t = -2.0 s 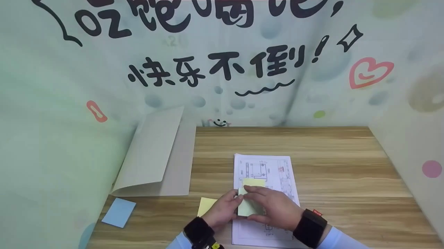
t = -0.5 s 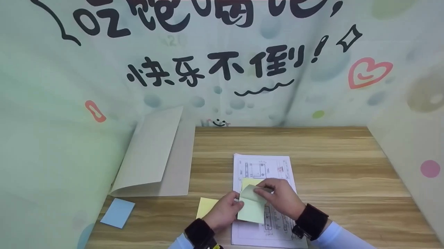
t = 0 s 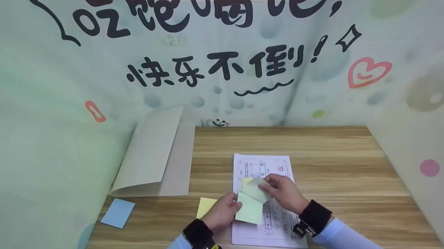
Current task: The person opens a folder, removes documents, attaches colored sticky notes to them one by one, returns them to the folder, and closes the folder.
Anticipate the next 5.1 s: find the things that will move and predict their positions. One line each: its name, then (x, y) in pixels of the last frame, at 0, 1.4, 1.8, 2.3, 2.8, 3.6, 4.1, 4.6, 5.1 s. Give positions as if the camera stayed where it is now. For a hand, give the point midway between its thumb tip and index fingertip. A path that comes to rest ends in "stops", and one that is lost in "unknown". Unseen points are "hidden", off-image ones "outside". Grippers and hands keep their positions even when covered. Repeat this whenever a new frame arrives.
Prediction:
green sticky note pad: (249, 209) (242, 207) (245, 211) (245, 212) (241, 209) (182, 208) (182, 212) stops
single green sticky note: (256, 190) (273, 189) (271, 190) (273, 191) stops
blue sticky note pad: (118, 213) (118, 213) (118, 213) (118, 213) (118, 213) (118, 213) (118, 213) (112, 212) (132, 209)
left hand: (241, 198) (234, 196) (238, 199) (238, 201) (234, 197) (174, 192) (158, 199) (125, 200) (125, 198)
right hand: (258, 182) (271, 190) (268, 183) (275, 182) (281, 183) stops

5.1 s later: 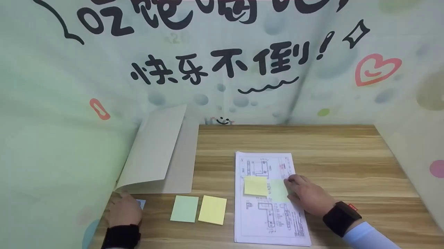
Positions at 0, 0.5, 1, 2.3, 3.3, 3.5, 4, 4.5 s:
blue sticky note pad: (135, 206) (146, 211) (189, 209) (230, 233) (233, 239) (223, 243) (223, 245) (227, 243)
left hand: (129, 195) (142, 193) (185, 190) (239, 206) (246, 216) (239, 217) (244, 221) (245, 221)
right hand: (286, 182) (283, 186) (282, 218) (281, 209) (289, 188) (289, 183) (292, 162) (257, 135)

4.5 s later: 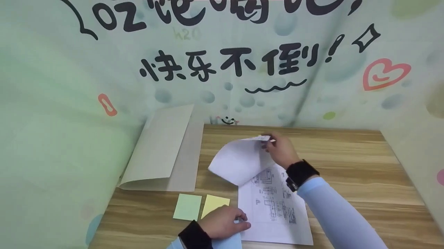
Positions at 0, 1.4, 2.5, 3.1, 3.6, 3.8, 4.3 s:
blue sticky note pad: (228, 241) (227, 239) (252, 205) (252, 201) (253, 204) (250, 208) (251, 212)
single blue sticky note: hidden hidden hidden hidden (252, 195) (252, 195) (261, 193)
left hand: (247, 220) (246, 216) (250, 190) (246, 186) (247, 191) (247, 191) (246, 195)
right hand: (262, 135) (238, 165) (255, 197) (249, 204) (255, 195) (256, 193) (265, 183)

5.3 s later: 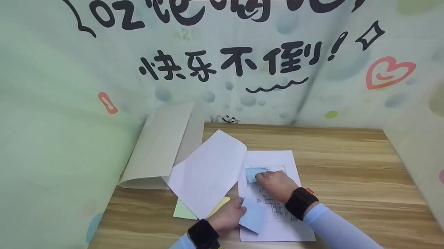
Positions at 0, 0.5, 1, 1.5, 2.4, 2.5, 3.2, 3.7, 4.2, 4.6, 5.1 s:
blue sticky note pad: (252, 216) (252, 216) (253, 216) (252, 216) (224, 237) stops
single blue sticky note: (255, 174) (252, 175) (261, 178) (263, 178) (268, 167) stops
yellow sticky note pad: (221, 204) (221, 204) (221, 204) (221, 204) (221, 204) (221, 204) (222, 206) (222, 208) (211, 199) (234, 192) (251, 200)
stapled white technical drawings: (271, 193) (271, 193) (276, 196) (276, 195) (280, 185) stops
left hand: (247, 199) (246, 200) (248, 202) (247, 203) (219, 220) (218, 218) (216, 196) (216, 194) (211, 185) (227, 178) (246, 188)
right hand: (258, 175) (248, 170) (260, 167) (269, 175) (273, 166) (272, 166) (272, 166) (271, 166) (270, 168) (271, 171) (249, 196)

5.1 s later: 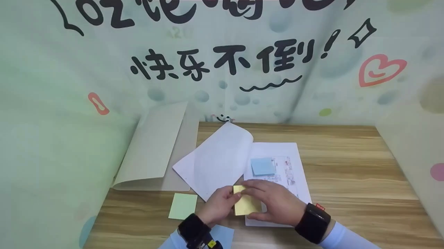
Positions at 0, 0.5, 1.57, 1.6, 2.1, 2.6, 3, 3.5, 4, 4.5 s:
yellow sticky note pad: (246, 201) (246, 201) (247, 204) (247, 204) (246, 204) (245, 210) (242, 208) (230, 210) (225, 215) (225, 215)
single yellow sticky note: hidden hidden (246, 195) (246, 195) (247, 194) (252, 194) (254, 186) (274, 170) (285, 159) (283, 166)
left hand: (242, 188) (237, 185) (237, 185) (237, 185) (240, 189) (240, 195) (235, 194) (226, 198) (225, 196) (248, 204)
right hand: (245, 196) (246, 201) (248, 195) (248, 195) (250, 191) (254, 186) (260, 178) (278, 163) (291, 157) (286, 167)

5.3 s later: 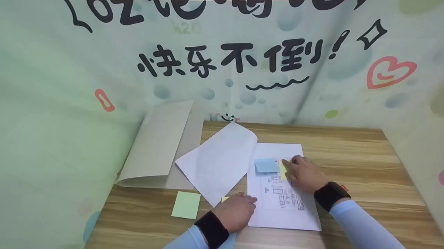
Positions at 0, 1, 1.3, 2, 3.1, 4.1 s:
left hand: (248, 208) (252, 204) (254, 208) (255, 213) (201, 149) (206, 171)
right hand: (283, 161) (292, 212) (292, 212) (291, 209) (286, 208) (286, 211)

